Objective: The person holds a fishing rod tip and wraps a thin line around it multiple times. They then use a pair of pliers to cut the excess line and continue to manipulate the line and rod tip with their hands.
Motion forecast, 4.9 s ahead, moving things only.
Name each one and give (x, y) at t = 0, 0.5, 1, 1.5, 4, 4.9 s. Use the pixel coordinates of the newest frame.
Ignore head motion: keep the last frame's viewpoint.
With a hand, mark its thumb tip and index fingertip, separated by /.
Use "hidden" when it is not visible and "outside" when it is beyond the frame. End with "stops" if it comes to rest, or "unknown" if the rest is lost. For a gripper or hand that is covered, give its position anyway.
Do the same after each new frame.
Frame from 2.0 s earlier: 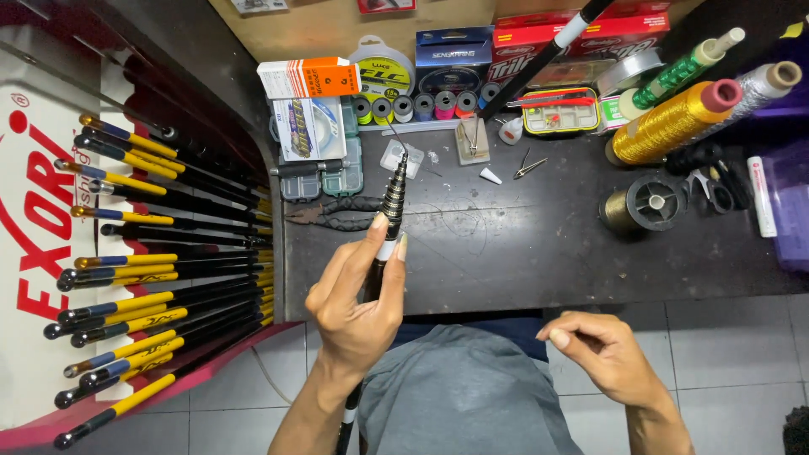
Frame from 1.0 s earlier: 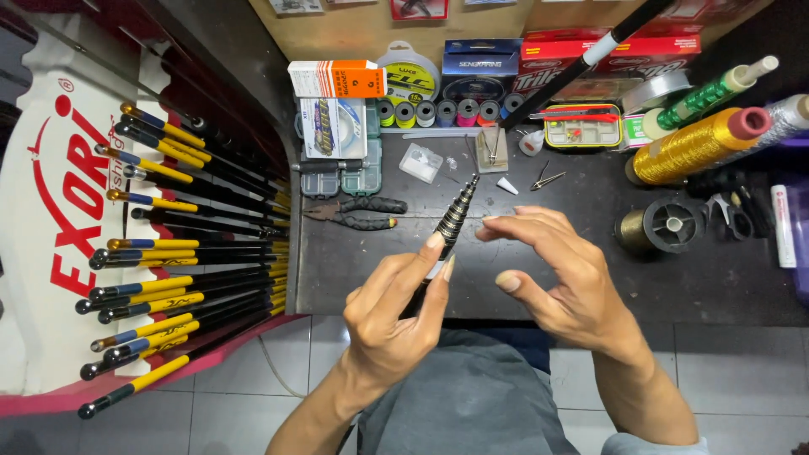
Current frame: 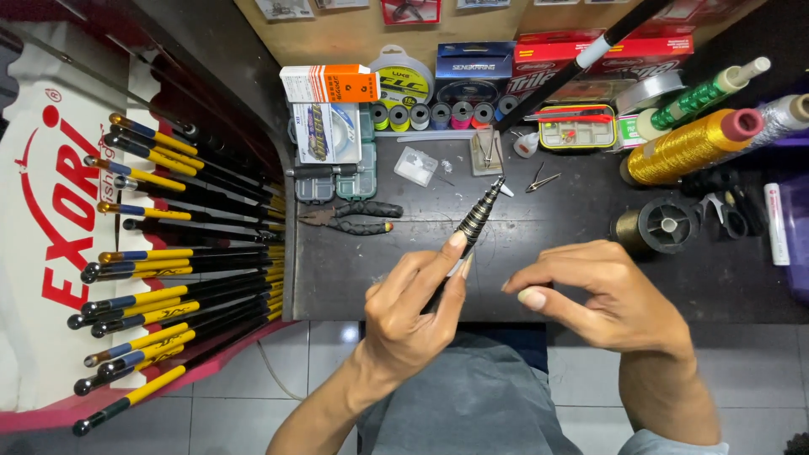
black telescopic fishing rod: (456, 260) (468, 259) (463, 262) (494, 284) (436, 252) (457, 257)
left hand: (460, 261)/(457, 237) (468, 261)/(467, 236) (466, 259)/(463, 238) (497, 291)/(502, 270) (441, 250)/(437, 229) (463, 254)/(457, 236)
right hand: (522, 295)/(508, 291) (490, 279)/(481, 234) (548, 251)/(548, 257) (600, 206)/(606, 210) (755, 328)/(743, 316) (519, 292)/(565, 240)

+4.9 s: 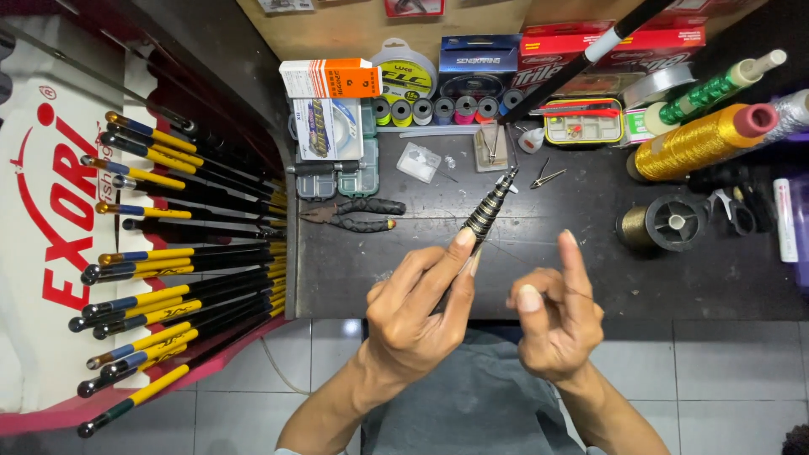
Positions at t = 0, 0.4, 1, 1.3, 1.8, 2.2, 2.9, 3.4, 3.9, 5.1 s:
black telescopic fishing rod: (465, 255) (469, 263) (474, 271) (485, 271) (484, 267) (498, 276) (501, 294) (503, 284) (488, 278) (518, 279)
left hand: (471, 253)/(466, 234) (474, 259)/(469, 241) (481, 268)/(476, 246) (494, 271)/(486, 249) (496, 263)/(495, 251) (508, 273)/(504, 258) (522, 303)/(505, 260) (515, 298)/(503, 224) (514, 303)/(489, 272) (524, 275)/(544, 293)
right hand: (527, 290)/(576, 237) (570, 274)/(654, 207) (533, 263)/(529, 224) (555, 243)/(549, 238) (578, 252)/(572, 252) (595, 239)/(582, 244) (585, 271)/(603, 211) (595, 261)/(612, 207) (613, 251)/(624, 204) (614, 256)/(618, 209)

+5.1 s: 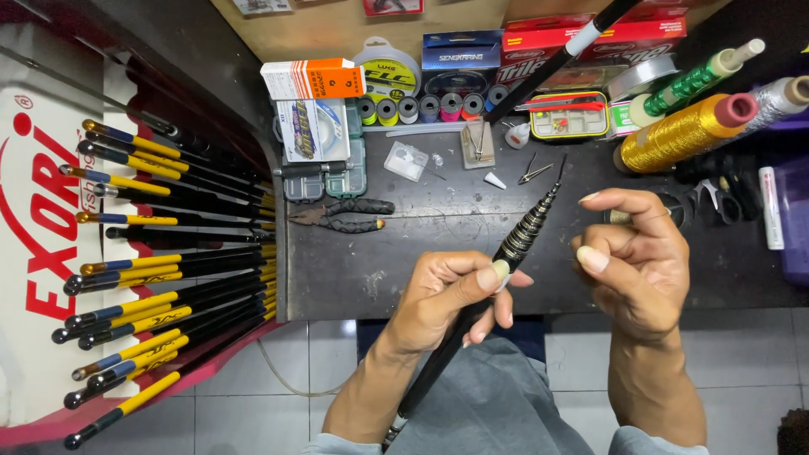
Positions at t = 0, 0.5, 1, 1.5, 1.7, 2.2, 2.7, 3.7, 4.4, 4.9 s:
black telescopic fishing rod: (494, 277) (502, 277) (505, 278) (487, 274) (476, 271) (479, 274) (486, 277) (506, 267) (515, 270) (483, 266)
left hand: (500, 273)/(522, 289) (516, 280)/(511, 294) (508, 273)/(530, 282) (505, 284)/(477, 283) (492, 278)/(471, 286) (485, 272)/(494, 290) (507, 290)/(479, 284) (520, 278)/(526, 271) (518, 243)/(543, 285) (494, 238)/(507, 275)
right hand: (590, 251)/(592, 203) (585, 251)/(590, 208) (587, 251)/(591, 212) (580, 246)/(585, 222) (584, 241)/(586, 214) (586, 242)/(590, 188) (583, 243)/(586, 193) (578, 242)/(577, 195) (575, 243)/(576, 200) (553, 250)/(550, 225)

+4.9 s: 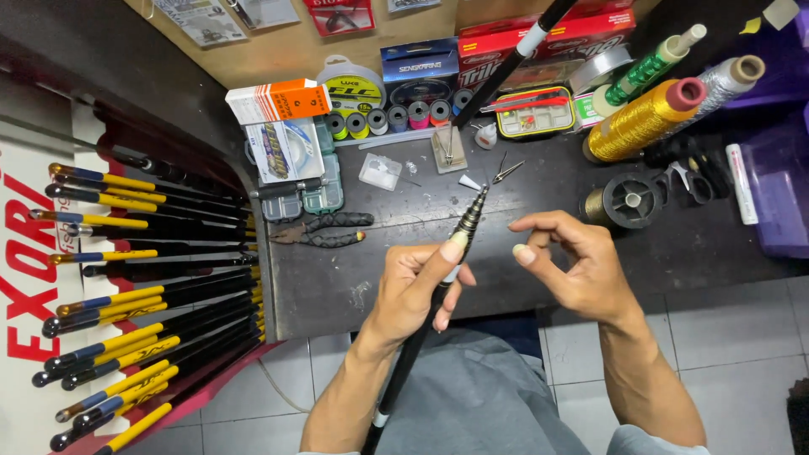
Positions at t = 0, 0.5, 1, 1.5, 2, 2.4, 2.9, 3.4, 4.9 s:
black telescopic fishing rod: (449, 270) (406, 271) (415, 282) (436, 291) (455, 297) (412, 280) (400, 274) (403, 280) (342, 286)
left hand: (456, 242)/(474, 277) (415, 247)/(429, 290) (429, 271)/(433, 306) (453, 283)/(437, 326) (472, 290)/(438, 336) (424, 265)/(430, 304) (411, 258)/(424, 293) (415, 263)/(427, 300) (343, 261)/(372, 292)
right hand: (518, 248)/(514, 223) (579, 219)/(573, 219) (453, 263)/(451, 235) (492, 206)/(504, 212) (470, 184)/(476, 194) (578, 226)/(565, 223) (617, 244)/(623, 224) (599, 218)/(629, 166) (689, 230)/(706, 188)

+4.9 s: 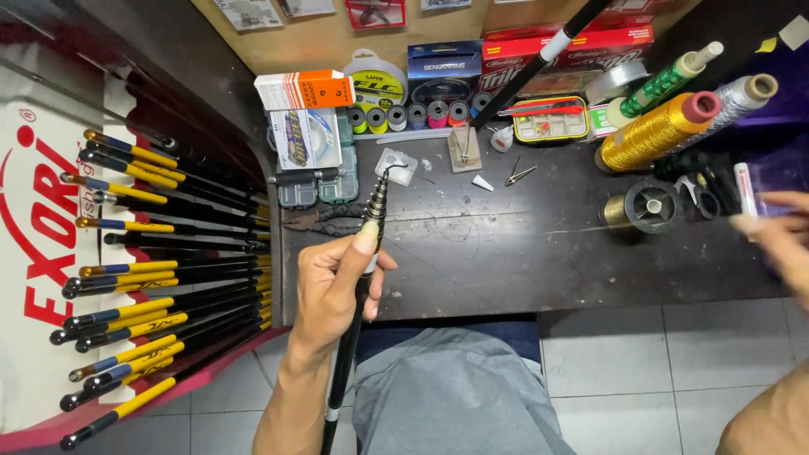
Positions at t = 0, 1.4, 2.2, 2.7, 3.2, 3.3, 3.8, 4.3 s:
black telescopic fishing rod: (367, 262) (402, 283) (417, 284) (413, 284) (427, 292) (426, 287) (431, 284) (431, 279)
left hand: (370, 237)/(394, 271) (403, 255)/(431, 297) (418, 255)/(445, 298) (417, 254)/(441, 302) (422, 261)/(456, 309) (435, 283)/(458, 304) (452, 289)/(450, 299) (452, 296)/(444, 271)
right hand: (700, 235)/(717, 196) (546, 269)/(545, 265) (574, 286)/(571, 279) (572, 299)/(573, 292) (563, 265)/(565, 264) (564, 265)/(566, 266) (577, 263)/(577, 264) (586, 265)/(590, 261)

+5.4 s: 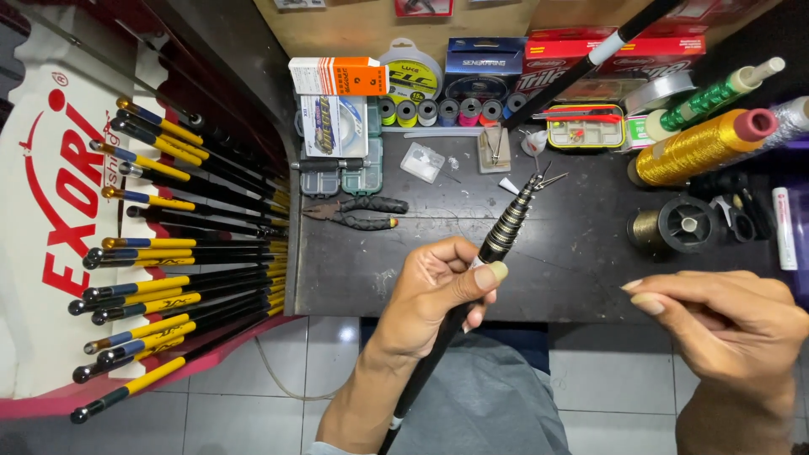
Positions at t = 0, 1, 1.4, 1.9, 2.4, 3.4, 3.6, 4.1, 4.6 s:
black telescopic fishing rod: (480, 269) (498, 295) (493, 293) (503, 288) (508, 284) (466, 272) (432, 272) (436, 273) (464, 260)
left hand: (497, 273)/(482, 277) (492, 271)/(523, 309) (515, 318)/(491, 304) (517, 295)/(517, 320) (530, 293)/(500, 248) (473, 271)/(469, 247) (441, 268)/(434, 246) (445, 269)/(438, 247) (470, 258)/(467, 232)
right hand: (638, 289)/(645, 287) (631, 287)/(637, 285) (624, 287)/(629, 283) (621, 287)/(624, 286) (623, 282)/(625, 282) (580, 272)/(573, 230) (569, 270)/(563, 243) (552, 269)/(483, 213) (527, 248)/(497, 213)

